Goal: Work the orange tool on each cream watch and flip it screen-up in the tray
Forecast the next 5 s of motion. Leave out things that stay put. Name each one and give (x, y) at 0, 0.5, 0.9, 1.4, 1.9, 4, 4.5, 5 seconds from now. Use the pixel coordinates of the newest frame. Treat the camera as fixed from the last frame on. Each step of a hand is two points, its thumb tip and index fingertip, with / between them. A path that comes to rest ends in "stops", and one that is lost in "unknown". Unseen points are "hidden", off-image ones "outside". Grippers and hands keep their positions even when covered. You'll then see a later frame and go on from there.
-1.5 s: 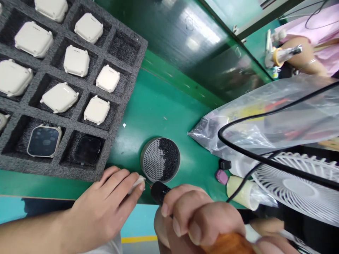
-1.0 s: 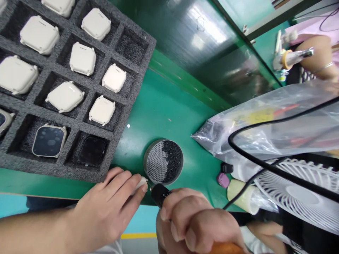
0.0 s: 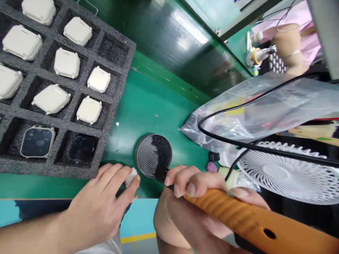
orange electric screwdriver: (244, 219) (237, 217) (233, 229) (213, 222) (196, 216) hidden (250, 241) (304, 253)
cream smartwatch: hidden hidden hidden hidden hidden hidden outside (121, 205)
left hand: (127, 193)/(139, 178) (129, 191)/(139, 177) (126, 195)/(140, 182) (125, 194)/(139, 180) (128, 190)/(139, 180) outside unknown

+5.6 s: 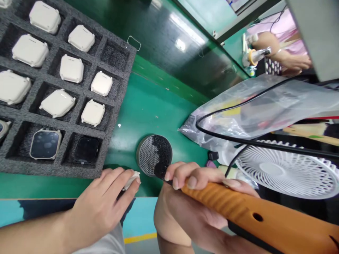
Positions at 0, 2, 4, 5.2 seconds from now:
orange electric screwdriver: (246, 212) (188, 210) hidden (237, 209)
right hand: (312, 253)/(233, 187) (196, 203)/(177, 216) unknown

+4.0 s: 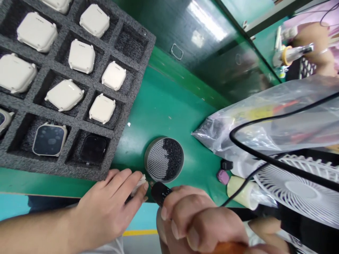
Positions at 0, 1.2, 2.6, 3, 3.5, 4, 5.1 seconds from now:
orange electric screwdriver: hidden outside (233, 247) (221, 238) outside (246, 238) (241, 236)
left hand: (135, 198)/(145, 186) (136, 201)/(143, 191) (136, 197)/(147, 186) (137, 196)/(148, 185) (138, 197)/(148, 184) (142, 201)/(146, 185) (131, 198)/(148, 186)

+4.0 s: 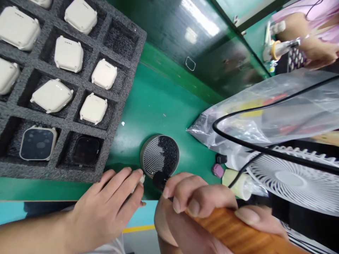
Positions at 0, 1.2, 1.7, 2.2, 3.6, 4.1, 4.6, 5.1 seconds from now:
orange electric screwdriver: (236, 230) (232, 228) (226, 230) (220, 233) hidden hidden hidden outside
cream smartwatch: hidden hidden hidden hidden hidden outside (124, 210) (133, 182)
left hand: (138, 199)/(142, 184) (128, 198)/(144, 185) (135, 199)/(144, 184) (135, 198)/(144, 185) unknown
right hand: (258, 244)/(244, 218) (253, 253)/(241, 220) unknown

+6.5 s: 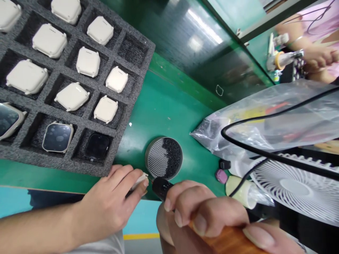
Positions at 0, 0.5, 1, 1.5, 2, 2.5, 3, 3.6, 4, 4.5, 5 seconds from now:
orange electric screwdriver: (230, 239) (212, 233) (259, 253) (273, 236) (264, 246) (232, 235) (214, 232) outside (265, 236) (239, 243) (219, 231)
right hand: outside/(260, 243) outside/(185, 232) outside/(276, 237) outside/(254, 200) unknown

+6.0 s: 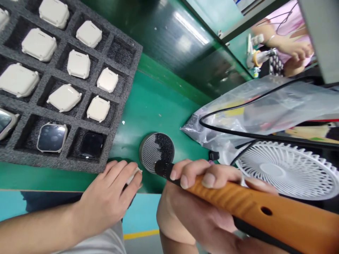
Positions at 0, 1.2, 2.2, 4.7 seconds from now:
orange electric screwdriver: (246, 205) (218, 209) hidden (231, 228)
cream smartwatch: (133, 175) (136, 174) (125, 199) hidden
cream smartwatch: hidden hidden outside (132, 175)
left hand: (133, 184)/(141, 173) (132, 186)/(142, 177) (130, 202)/(133, 191) (130, 182)/(137, 176)
right hand: outside/(261, 185) (250, 228)/(240, 200) unknown

